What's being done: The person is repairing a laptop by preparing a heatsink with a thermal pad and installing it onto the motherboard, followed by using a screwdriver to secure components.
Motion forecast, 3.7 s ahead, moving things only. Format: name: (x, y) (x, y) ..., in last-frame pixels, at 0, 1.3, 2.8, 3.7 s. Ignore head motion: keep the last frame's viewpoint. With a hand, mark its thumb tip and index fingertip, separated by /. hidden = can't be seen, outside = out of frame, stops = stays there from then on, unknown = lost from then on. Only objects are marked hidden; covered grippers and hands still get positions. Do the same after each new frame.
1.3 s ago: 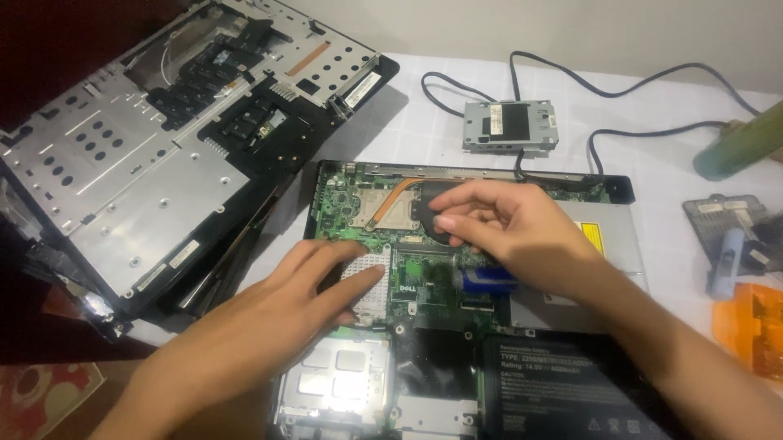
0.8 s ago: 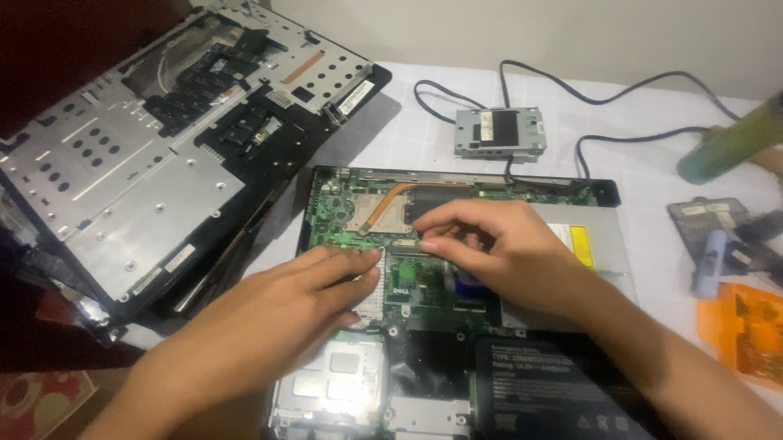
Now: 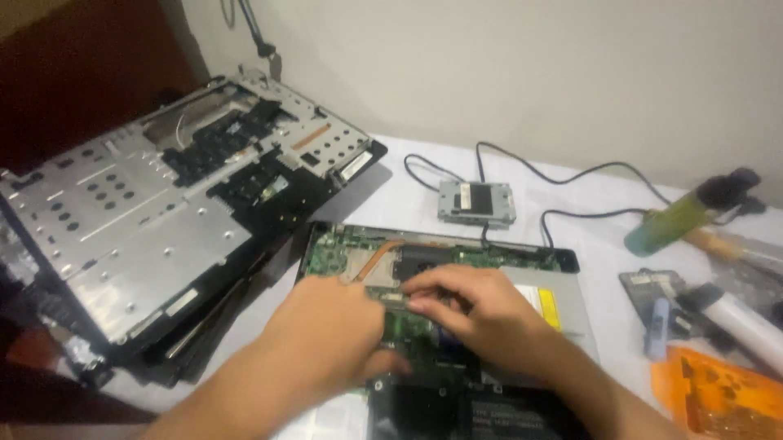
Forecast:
blue screwdriver: (454, 343) (454, 343) (491, 343) (542, 323)
left hand: (408, 370)/(363, 339) (369, 298)/(386, 229) (332, 351)/(349, 342) (507, 336)/(490, 310)
right hand: (416, 307)/(403, 294) (472, 280)/(454, 259) (509, 355)/(505, 324) (583, 343)/(586, 320)

